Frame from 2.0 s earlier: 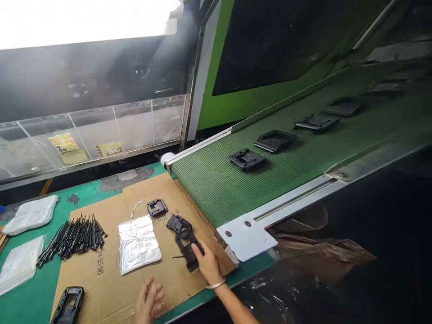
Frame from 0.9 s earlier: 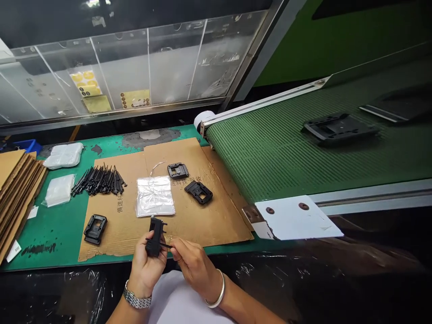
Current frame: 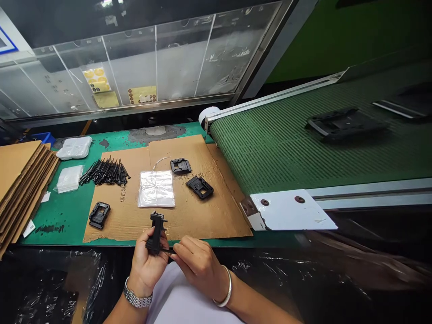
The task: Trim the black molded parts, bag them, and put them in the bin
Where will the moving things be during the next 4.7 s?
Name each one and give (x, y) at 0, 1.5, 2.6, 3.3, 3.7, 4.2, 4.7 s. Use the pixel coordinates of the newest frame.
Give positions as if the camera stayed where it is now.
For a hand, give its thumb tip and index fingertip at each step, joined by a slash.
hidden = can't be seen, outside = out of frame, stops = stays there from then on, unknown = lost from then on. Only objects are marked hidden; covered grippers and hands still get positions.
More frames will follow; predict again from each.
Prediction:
black molded plastic part: (156, 233) (158, 248) (159, 256) (155, 260) (156, 269) (145, 271) (152, 266)
thin black trimming stick: (169, 251) (174, 252) (164, 271) (164, 251) (163, 247) (154, 300) (159, 250)
left hand: (156, 230)/(156, 226) (162, 239)/(160, 229) (165, 243)/(165, 229) (155, 240)/(150, 221) (154, 253)/(152, 240) (146, 257)/(145, 241) (149, 256)/(153, 238)
right hand: (173, 252)/(178, 261) (176, 252)/(184, 263) (170, 264)/(183, 270) (168, 249)/(176, 261) (169, 243)/(178, 254) (167, 286)/(185, 287) (166, 244)/(177, 255)

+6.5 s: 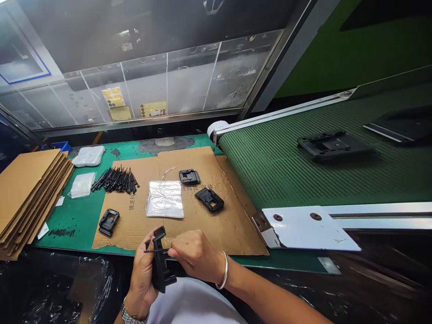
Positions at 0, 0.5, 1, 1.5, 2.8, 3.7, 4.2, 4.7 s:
black molded plastic part: (160, 259) (157, 255) (156, 279) (144, 258) (180, 231) stops
thin black trimming stick: (162, 250) (168, 246) (166, 236) (207, 225) (213, 218) stops
clear plastic bag: hidden hidden hidden hidden (166, 197) (165, 196) (163, 205) (165, 219)
left hand: (158, 239)/(157, 231) (152, 234)/(150, 223) (153, 245)/(166, 233) (154, 258)/(157, 234) (152, 223)/(150, 221) (155, 210)/(158, 203) (148, 199)/(142, 187) (158, 204)/(163, 202)
right hand: (171, 251)/(178, 260) (175, 250)/(181, 265) (175, 234)/(179, 246) (208, 227)/(210, 230) (155, 211)/(156, 208) (160, 200)/(159, 203) (152, 185)/(156, 192) (167, 213)/(171, 220)

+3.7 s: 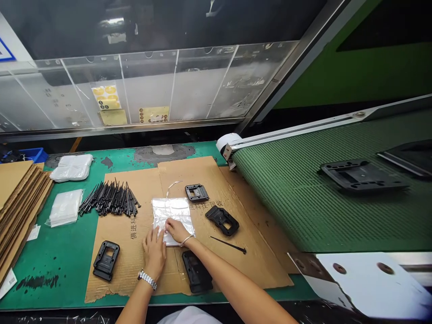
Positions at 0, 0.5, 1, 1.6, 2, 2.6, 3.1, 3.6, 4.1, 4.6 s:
black molded plastic part: (196, 272) (196, 272) (196, 272) (196, 272) (196, 272) (196, 272) (196, 272) (196, 272) (197, 276) (243, 303)
clear plastic bag: (172, 221) (183, 250) (195, 281) (225, 317) (260, 321) (248, 313) (215, 295) (202, 295) (158, 281) (164, 277)
left hand: (162, 242)/(165, 231) (159, 236)/(148, 217) (179, 251)/(182, 244) (203, 276)/(200, 257) (228, 322)/(220, 322) (223, 319)/(219, 314) (199, 297)/(194, 300) (188, 290)/(178, 275) (146, 282)/(148, 271) (152, 278)/(152, 270)
right hand: (166, 226)/(165, 230) (165, 220)/(168, 226) (202, 277)/(200, 277) (236, 314)/(236, 320) outside outside (228, 291)/(240, 307) (200, 295)/(202, 308) (201, 275)/(207, 279) (236, 323)/outside

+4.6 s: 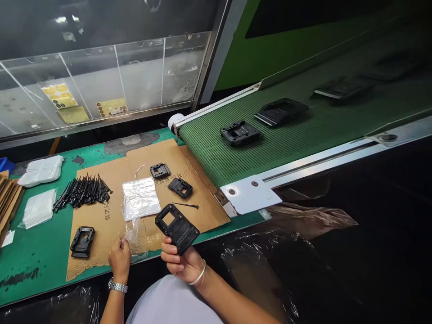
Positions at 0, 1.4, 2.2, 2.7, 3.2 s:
black molded plastic part: (177, 228) (145, 234) (146, 253) (146, 243) (163, 246)
clear plastic bag: (134, 237) (147, 230) (149, 243) (151, 233) (158, 238)
left hand: (124, 240)/(125, 236) (160, 245)/(160, 237) (140, 232)/(142, 230) (139, 235)/(140, 237) (146, 234)/(148, 235)
right hand: (169, 239)/(170, 243) (160, 236)/(161, 227) (160, 231)/(159, 238) (177, 234)/(178, 230) (166, 254)/(167, 261)

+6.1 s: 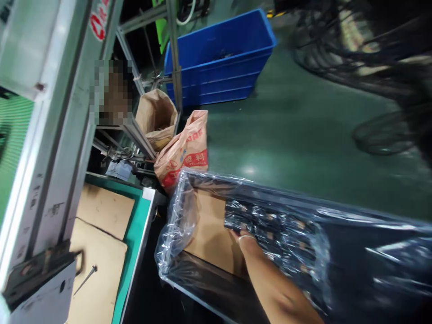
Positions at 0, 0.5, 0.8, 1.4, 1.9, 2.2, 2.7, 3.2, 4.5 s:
black molded plastic part: (69, 261) (69, 261) (69, 261) outside outside outside outside outside outside
thin black trimming stick: (85, 281) (85, 281) (85, 281) (85, 281) (85, 281) (77, 282) outside outside outside

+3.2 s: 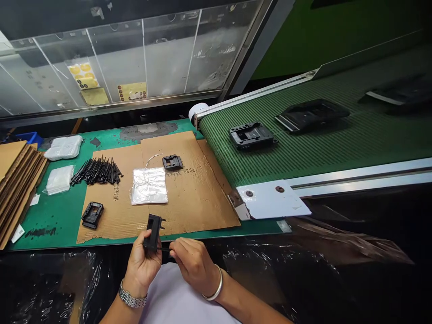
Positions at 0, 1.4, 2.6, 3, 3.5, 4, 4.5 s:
black molded plastic part: (153, 234) (158, 252) (161, 265) (159, 252) (158, 221) (154, 236) (152, 236)
thin black trimming stick: (167, 250) (168, 247) (168, 241) (175, 238) (170, 235) (161, 242) (163, 229)
left hand: (151, 231)/(148, 230) (165, 244)/(163, 229) (161, 252)/(164, 233) (159, 242)/(162, 224) (156, 214)/(160, 215) (154, 223)/(151, 210) (151, 223)/(143, 210)
right hand: (171, 250)/(171, 258) (174, 254)/(179, 261) (178, 245)/(184, 257) (182, 255)/(177, 250) (175, 249)/(172, 241) (164, 243)/(172, 249) (171, 227)/(174, 239)

